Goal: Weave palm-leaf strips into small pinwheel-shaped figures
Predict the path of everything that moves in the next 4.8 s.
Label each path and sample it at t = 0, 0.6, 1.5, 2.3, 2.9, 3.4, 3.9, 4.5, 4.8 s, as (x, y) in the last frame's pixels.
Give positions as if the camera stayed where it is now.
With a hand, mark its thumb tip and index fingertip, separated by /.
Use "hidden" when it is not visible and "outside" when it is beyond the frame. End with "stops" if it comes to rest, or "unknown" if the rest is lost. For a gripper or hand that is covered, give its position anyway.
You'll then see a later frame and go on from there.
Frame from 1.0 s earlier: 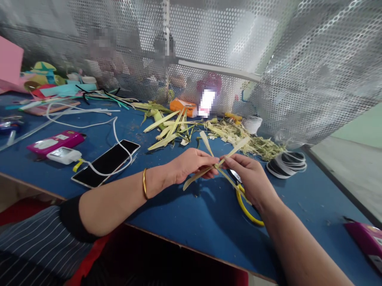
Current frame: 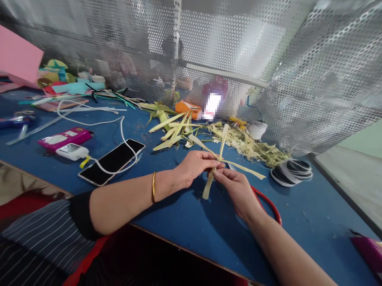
crossed palm-leaf strips (woven pinwheel): (219, 160) (216, 161) (213, 160) (220, 169) (212, 160) (214, 169) (214, 173) (213, 162) (213, 163)
left hand: (220, 164)/(222, 162) (219, 166)/(219, 162) (219, 160)/(221, 162) (222, 166)/(218, 173) (215, 158)/(215, 159) (219, 170)/(218, 173) (224, 171)/(215, 180) (220, 162)/(220, 164) (220, 167)/(220, 165)
right hand: (212, 171)/(210, 175) (210, 172)/(213, 183) (227, 160)/(223, 163) (228, 159)/(225, 173) (213, 169)/(215, 182) (223, 169)/(220, 169) (228, 170)/(226, 174) (219, 173)/(215, 177) (212, 177)/(208, 176)

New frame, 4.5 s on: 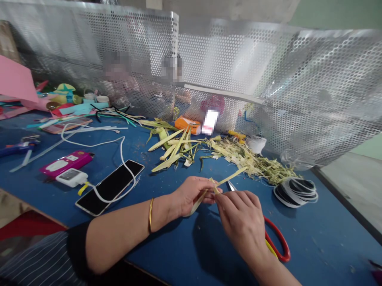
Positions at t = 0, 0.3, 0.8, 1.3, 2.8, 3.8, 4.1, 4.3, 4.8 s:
crossed palm-leaf strips (woven pinwheel): (214, 186) (214, 186) (217, 189) (217, 189) (222, 194) (220, 190) (220, 192) stops
left hand: (221, 187)/(221, 187) (221, 192)/(220, 188) (224, 198)/(225, 195) (224, 192)/(223, 190) (223, 198)/(220, 197) (219, 191)/(216, 190) stops
right hand: (220, 199)/(216, 202) (212, 204)/(209, 202) (209, 207)/(205, 213) (223, 190)/(225, 197) (225, 189)/(230, 203) (230, 188)/(231, 197) (224, 194)/(227, 204) stops

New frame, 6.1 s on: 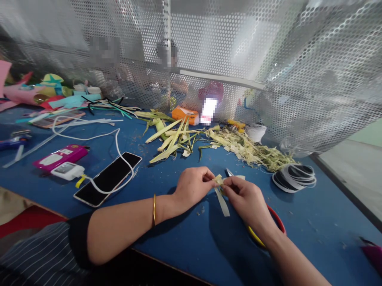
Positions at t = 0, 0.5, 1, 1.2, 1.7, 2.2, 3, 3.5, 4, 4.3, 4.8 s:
crossed palm-leaf strips (woven pinwheel): (219, 184) (219, 187) (223, 199) (224, 208) (221, 197) (219, 189) (214, 178) (212, 173) (212, 173) (216, 178) (215, 179)
left hand: (217, 183)/(215, 183) (218, 187)/(216, 186) (223, 200)/(222, 203) (225, 212)/(223, 215) (231, 201)/(224, 205) (228, 193)/(220, 198) (223, 175)/(217, 183) (221, 179)/(217, 179) (217, 178)/(215, 176) (223, 179)/(218, 182) (220, 183)/(214, 185)
right hand: (225, 185)/(223, 192) (220, 182)/(217, 180) (224, 178)/(230, 189) (225, 176)/(229, 187) (229, 173)/(228, 180) (228, 176)/(226, 178) (214, 192)/(207, 190) (214, 198)/(207, 203) (219, 186)/(215, 174) (219, 181)/(221, 191) (222, 182)/(224, 194)

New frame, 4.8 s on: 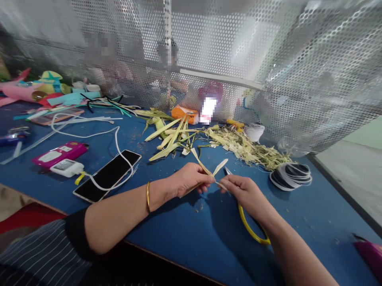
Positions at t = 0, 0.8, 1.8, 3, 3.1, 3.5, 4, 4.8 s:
crossed palm-leaf strips (woven pinwheel): (213, 177) (219, 188) (221, 196) (213, 170) (213, 172) (214, 173) (213, 170) (217, 179)
left hand: (218, 181)/(212, 182) (224, 188)/(222, 195) (228, 199)/(218, 209) (219, 178)/(217, 176) (220, 179)/(217, 177) (220, 178)/(217, 175) (217, 172)/(217, 172) (222, 176)/(217, 184)
right hand: (220, 180)/(222, 191) (222, 173)/(224, 184) (221, 177)/(221, 183) (213, 189)/(209, 192) (214, 189)/(210, 196) (214, 195)/(206, 200) (225, 174)/(224, 176) (224, 171)/(220, 179)

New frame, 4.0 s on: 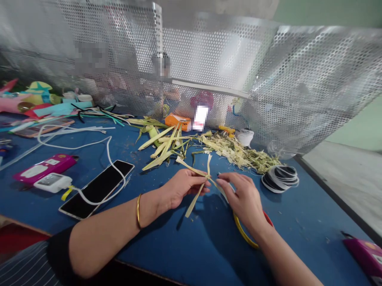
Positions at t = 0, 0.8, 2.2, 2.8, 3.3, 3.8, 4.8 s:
crossed palm-leaf strips (woven pinwheel): (207, 177) (211, 186) (207, 174) (207, 180) (211, 178) (224, 177) (210, 189)
left hand: (211, 179)/(211, 179) (216, 183)/(212, 191) (212, 178)/(213, 176) (215, 185)/(214, 183) (218, 185)/(218, 177) (211, 175)/(211, 176) (217, 186)/(216, 190)
right hand: (219, 180)/(218, 183) (218, 178)/(214, 186) (237, 171)/(236, 176) (204, 195)/(214, 208) (221, 175)/(220, 178) (234, 168)/(232, 173) (223, 174)/(222, 180)

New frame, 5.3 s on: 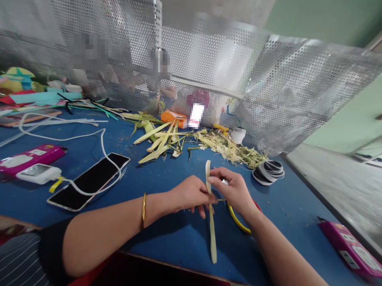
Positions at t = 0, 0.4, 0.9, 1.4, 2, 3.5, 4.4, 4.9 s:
crossed palm-leaf strips (woven pinwheel): (210, 199) (204, 178) (204, 172) (202, 171) (209, 176) stops
left hand: (220, 201)/(217, 209) (210, 176)/(209, 185) (210, 172)/(210, 172) (212, 176)/(211, 172) (215, 184)/(216, 177) (214, 184)/(213, 183) (207, 178)/(203, 173) (208, 181)/(206, 178)
right hand: (211, 175)/(212, 179) (212, 181)/(211, 185) (210, 180)/(207, 183) (195, 194)/(189, 194) (211, 171)/(215, 180) (213, 174)/(215, 182) (217, 188)/(212, 165) (219, 169)/(218, 175)

